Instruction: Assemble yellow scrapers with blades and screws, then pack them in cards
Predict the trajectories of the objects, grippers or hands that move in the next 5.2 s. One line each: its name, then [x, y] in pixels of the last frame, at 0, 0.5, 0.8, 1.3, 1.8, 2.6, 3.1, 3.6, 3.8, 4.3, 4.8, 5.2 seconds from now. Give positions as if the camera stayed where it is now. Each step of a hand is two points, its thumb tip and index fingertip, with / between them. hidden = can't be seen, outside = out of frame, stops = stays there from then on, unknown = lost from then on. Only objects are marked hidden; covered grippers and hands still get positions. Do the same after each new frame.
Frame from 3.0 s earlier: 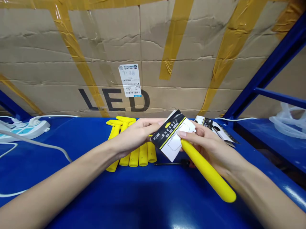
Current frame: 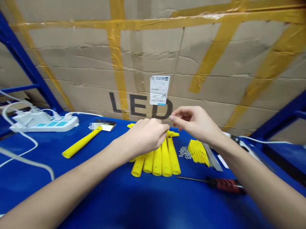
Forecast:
yellow scraper handle: hidden [150, 146] [149, 144] [151, 140] [186, 144] [177, 151] [178, 151] [173, 149] [170, 150] stops
metal scraper blade: hidden hidden hidden hidden hidden [214, 154] [213, 151] [212, 142] [217, 145] [208, 148] [204, 156] [203, 158]
left hand: [166, 134]/[163, 136] [172, 136]/[169, 136] [156, 136]/[154, 128] [155, 135]/[154, 125] [186, 147]/[187, 137] [197, 152]/[186, 143] [198, 153]/[189, 145] [192, 154]/[181, 146] [187, 156]/[181, 147] [186, 158]/[183, 149] [187, 160]/[186, 151] [187, 159]/[187, 153]
right hand: [171, 119]/[171, 123] [203, 146]/[200, 145] [182, 146]/[181, 148] [177, 139]/[178, 145] [203, 134]/[198, 133] [220, 149]/[218, 149] [218, 157]/[215, 155] [218, 149]/[213, 139] [214, 147]/[219, 148] [205, 151]/[211, 138] [201, 157]/[198, 137] [199, 156]/[195, 138]

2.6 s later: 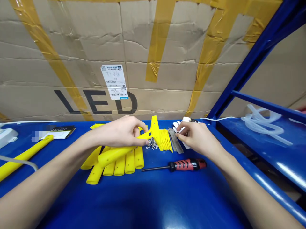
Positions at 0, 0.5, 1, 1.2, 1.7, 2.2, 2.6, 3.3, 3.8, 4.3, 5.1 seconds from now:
yellow scraper handle: [130, 147] [131, 147] [122, 147] [120, 148] [120, 147] stops
metal scraper blade: [174, 140] [173, 137] [169, 130] [169, 132] [160, 137] [158, 145] [158, 147] [155, 139] stops
left hand: [151, 143]/[146, 136] [151, 145]/[148, 137] [144, 146]/[138, 141] [139, 150]/[138, 142] [139, 152]/[141, 143] [140, 154]/[145, 144] [140, 154]/[146, 145] [139, 147]/[142, 140] stops
right hand: [178, 134]/[177, 134] [178, 142]/[176, 141] [172, 136]/[171, 126] [166, 134]/[172, 135] [157, 141]/[165, 126] [154, 147]/[156, 128] [152, 147]/[154, 129] [171, 140]/[168, 133] [175, 136]/[172, 125] [169, 129]/[178, 131] [166, 128]/[174, 133]

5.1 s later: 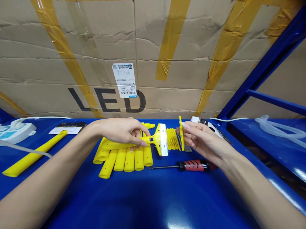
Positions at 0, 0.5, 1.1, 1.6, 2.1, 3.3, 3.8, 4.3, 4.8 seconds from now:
yellow scraper handle: [131, 143] [131, 144] [131, 143] [133, 143] [135, 139] [121, 131] [120, 133] [123, 135] [124, 137]
metal scraper blade: [164, 140] [162, 140] [165, 142] [169, 144] [171, 141] [147, 133] [146, 137] [149, 141] [149, 144]
yellow plastic clamp plate: [182, 133] [167, 141] [165, 141] [164, 143] [165, 141] [142, 132] [141, 136] [144, 139] [144, 142]
left hand: [149, 146]/[150, 140] [149, 148]/[151, 141] [150, 148]/[153, 141] [150, 150]/[153, 141] [160, 144]/[152, 143] [142, 134]/[131, 136] [140, 138]/[127, 139] [143, 140]/[130, 142] [144, 143]/[130, 145]
right hand: [178, 128]/[185, 133] [163, 144]/[171, 137] [161, 140]/[169, 141] [158, 147]/[167, 144] [161, 143]/[171, 143] [164, 144]/[162, 145] [161, 147]/[157, 150] [162, 151]/[158, 153] [163, 150]/[157, 147]

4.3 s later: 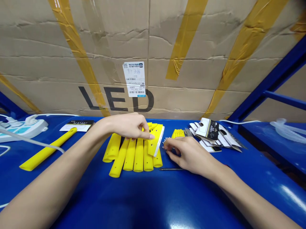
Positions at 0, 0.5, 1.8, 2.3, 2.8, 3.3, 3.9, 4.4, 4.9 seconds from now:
yellow scraper handle: [134, 134] [135, 137] [131, 134] [136, 137] [134, 137] [140, 138] [148, 139] [148, 137] [144, 137]
metal scraper blade: [160, 141] [160, 145] [157, 141] [165, 142] [166, 136] [176, 139] [183, 139] [183, 137] [175, 130]
yellow plastic clamp plate: [154, 139] [155, 143] [152, 139] [160, 141] [160, 138] [169, 138] [177, 137] [178, 137] hidden
small metal nut: hidden hidden hidden [165, 144] [158, 145] [168, 145] hidden hidden hidden
left hand: [154, 141]/[140, 141] [155, 143]/[141, 145] [152, 140]/[136, 141] [160, 142]/[148, 145] [159, 139]/[150, 144] [170, 139]/[157, 142] [159, 137]/[180, 145] [168, 140]/[179, 143] [165, 129]/[167, 123]
right hand: [172, 152]/[167, 154] [173, 151]/[168, 148] [169, 149]/[169, 155] [171, 145]/[176, 153] [168, 153]/[165, 158] [171, 139]/[170, 139] [178, 139]/[178, 138] [177, 134]/[179, 135] [179, 149]/[176, 151]

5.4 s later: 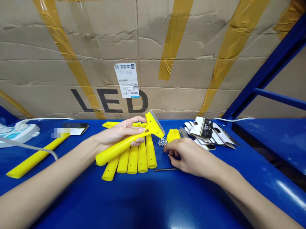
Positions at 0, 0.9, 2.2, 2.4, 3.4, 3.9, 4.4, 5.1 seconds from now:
yellow scraper handle: [128, 142] [130, 147] [123, 143] [123, 143] [133, 157] [133, 158] [128, 146] [126, 146]
metal scraper blade: [158, 122] [162, 126] [155, 122] [155, 122] [169, 136] [169, 137] [160, 127] [157, 125]
small metal screw: hidden [159, 144] [154, 132] [154, 132] [167, 151] [167, 152] [159, 138] [157, 135]
small metal screw: hidden hidden hidden hidden [165, 138] [159, 131] [154, 125] [151, 123]
red and black screwdriver: [174, 169] [174, 169] [174, 169] [174, 169] [174, 169] [174, 169] [174, 169] [189, 169]
left hand: [148, 130]/[148, 125] [150, 138]/[150, 132] [146, 129]/[146, 123] [146, 130]/[146, 123] [158, 145]/[158, 139] [159, 146]/[158, 140] [151, 134]/[150, 128] [150, 132]/[148, 126]
right hand: [173, 155]/[165, 156] [161, 142]/[166, 141] [171, 151]/[165, 152] [170, 151]/[164, 154] [168, 137]/[176, 138] [163, 139]/[169, 132] [174, 142]/[172, 144] [180, 165]/[181, 156]

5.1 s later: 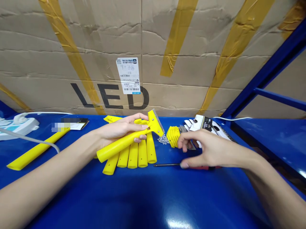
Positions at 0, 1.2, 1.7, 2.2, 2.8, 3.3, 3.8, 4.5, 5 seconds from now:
yellow scraper handle: [128, 141] [127, 140] [127, 140] [126, 141] [135, 149] [135, 154] [133, 150] [133, 151] [135, 154]
metal scraper blade: [159, 121] [159, 121] [158, 121] [151, 112] [159, 116] [156, 117] [152, 114] [152, 116] [154, 118]
small metal screw: [158, 131] [158, 131] [157, 130] [152, 123] [158, 127] [156, 127] [153, 125] [154, 126] [155, 128]
small metal screw: [153, 119] [152, 119] [153, 119] [147, 113] [155, 118] [153, 119] [150, 117] [149, 118] [151, 120]
red and black screwdriver: [188, 165] [190, 140] [190, 140] [184, 134] [197, 130] [193, 130] [192, 128] [191, 129] [193, 130]
left hand: [152, 128]/[150, 122] [151, 127]/[150, 121] [151, 128]/[150, 121] [148, 122]/[145, 116] [156, 128]/[150, 121] [156, 129]/[148, 121] [154, 127]/[146, 119] [153, 129]/[146, 121] [153, 129]/[146, 122]
right hand: [180, 161]/[180, 152] [188, 143]/[188, 146] [187, 142]/[188, 146] [186, 139]/[190, 134] [205, 127]/[200, 126] [212, 118]/[204, 125] [211, 122]/[205, 122] [211, 125]/[206, 122] [215, 120]/[212, 124]

